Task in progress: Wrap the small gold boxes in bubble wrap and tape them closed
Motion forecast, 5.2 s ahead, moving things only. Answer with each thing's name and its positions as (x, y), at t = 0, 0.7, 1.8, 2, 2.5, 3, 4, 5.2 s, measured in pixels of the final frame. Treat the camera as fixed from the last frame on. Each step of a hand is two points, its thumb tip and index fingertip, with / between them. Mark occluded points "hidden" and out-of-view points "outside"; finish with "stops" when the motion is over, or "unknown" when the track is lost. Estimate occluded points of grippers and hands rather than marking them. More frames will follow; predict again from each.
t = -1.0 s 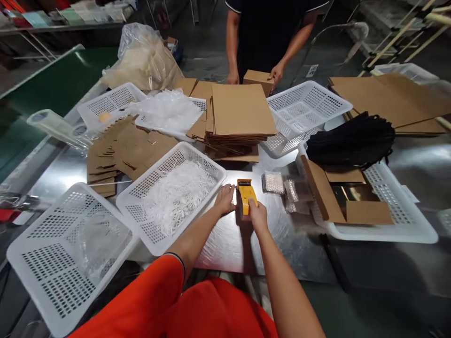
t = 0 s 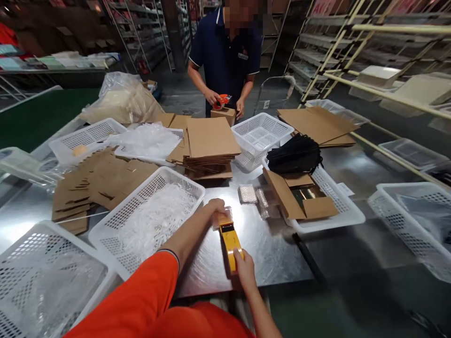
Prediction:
yellow tape dispenser: (231, 246) (265, 257) (377, 297) (336, 273) hidden hidden hidden hidden
bubble-wrapped small gold box: (224, 216) (244, 235) (302, 278) (306, 306) (244, 203) (248, 192) stops
left hand: (228, 211)/(223, 208) (248, 243)/(243, 240) (316, 289)/(302, 263) (317, 307)/(309, 282) (243, 198)/(243, 198) (244, 187)/(241, 189) (230, 242)/(229, 253) (60, 273)/(59, 276)
right hand: (234, 245)/(234, 255) (273, 259)/(275, 271) (351, 295)/(359, 301) (329, 282)/(335, 285) unknown

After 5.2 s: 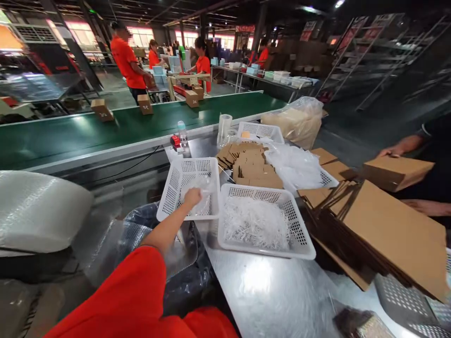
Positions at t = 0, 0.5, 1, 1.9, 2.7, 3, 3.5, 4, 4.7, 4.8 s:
long bubble wrap strip: (197, 192) (254, 253) (236, 290) (239, 302) (217, 273) stops
left hand: (206, 191)/(205, 192) (298, 328)/(315, 289) outside (218, 284)/(230, 278) outside/(262, 336) outside/(260, 334) outside/(255, 330) outside/(258, 333) outside/(264, 337) outside/(265, 337)

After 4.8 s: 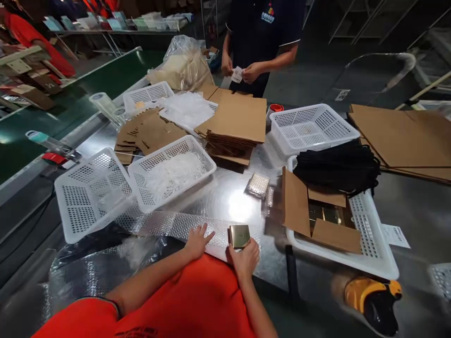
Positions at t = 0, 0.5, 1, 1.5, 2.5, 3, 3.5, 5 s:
small gold box: (240, 236) (235, 235) (233, 234) (232, 235) (231, 233) (233, 234) (246, 240) (224, 231)
left hand: (203, 248)/(214, 232) (201, 249)/(215, 232) (200, 251)/(215, 232) (218, 234)/(219, 230) (226, 232)/(224, 234) (230, 232)/(224, 231) (242, 237)/(235, 235) (221, 233)/(221, 229)
right hand: (233, 241)/(247, 239) (228, 239)/(245, 238) (225, 238)/(242, 237) (259, 237)/(265, 237) (232, 235)/(229, 238) (238, 241)/(238, 235) (248, 237)/(255, 240) (219, 230)/(224, 229)

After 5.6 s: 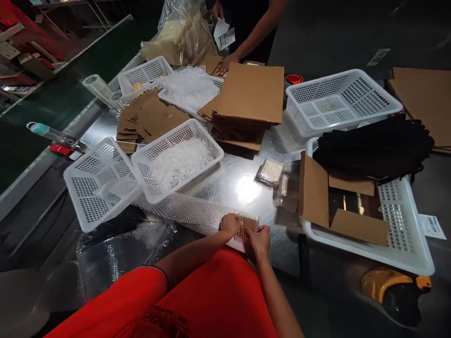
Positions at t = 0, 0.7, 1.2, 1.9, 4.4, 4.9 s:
small gold box: (246, 227) (232, 216) (243, 217) (247, 219) (240, 217) (246, 225)
long bubble wrap strip: (192, 211) (177, 207) (167, 218) (191, 196) stops
left hand: (240, 224)/(240, 220) (213, 221)/(221, 219) (217, 236)/(228, 226) (216, 221)/(227, 215) (232, 214)/(232, 213) (242, 221)/(247, 220)
right hand: (247, 228)/(256, 226) (227, 217)/(238, 211) (235, 219)/(240, 211) (299, 259)/(306, 259) (240, 226)/(246, 220) (262, 241)/(264, 235)

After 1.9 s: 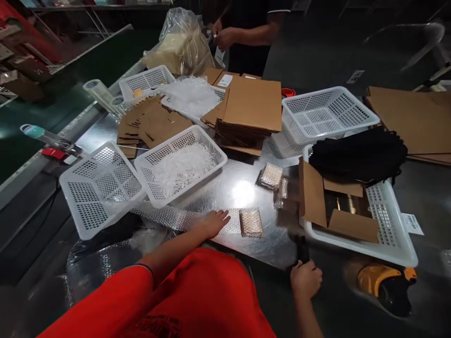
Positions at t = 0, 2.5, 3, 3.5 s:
left hand: (221, 225)/(231, 219) (236, 217)/(235, 217) (246, 225)/(252, 223) unknown
right hand: (303, 260)/(308, 260) (245, 230)/(250, 223) (267, 244)/(268, 238) (367, 279)/(376, 291)

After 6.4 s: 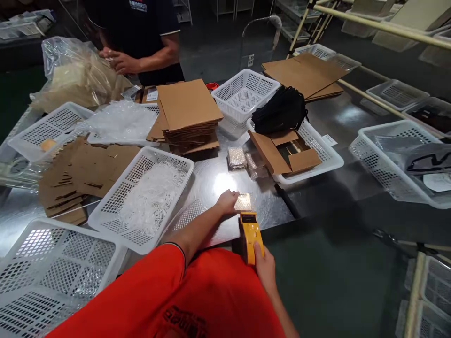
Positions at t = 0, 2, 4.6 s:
yellow tape dispenser: (251, 237) (253, 215) (338, 183)
small gold box: (243, 202) (243, 189) (240, 156)
left hand: (240, 213)/(239, 196) (247, 195)/(243, 189) (228, 163)/(222, 167)
right hand: (255, 238)/(249, 244) (260, 213)/(257, 223) (310, 160)/(309, 166)

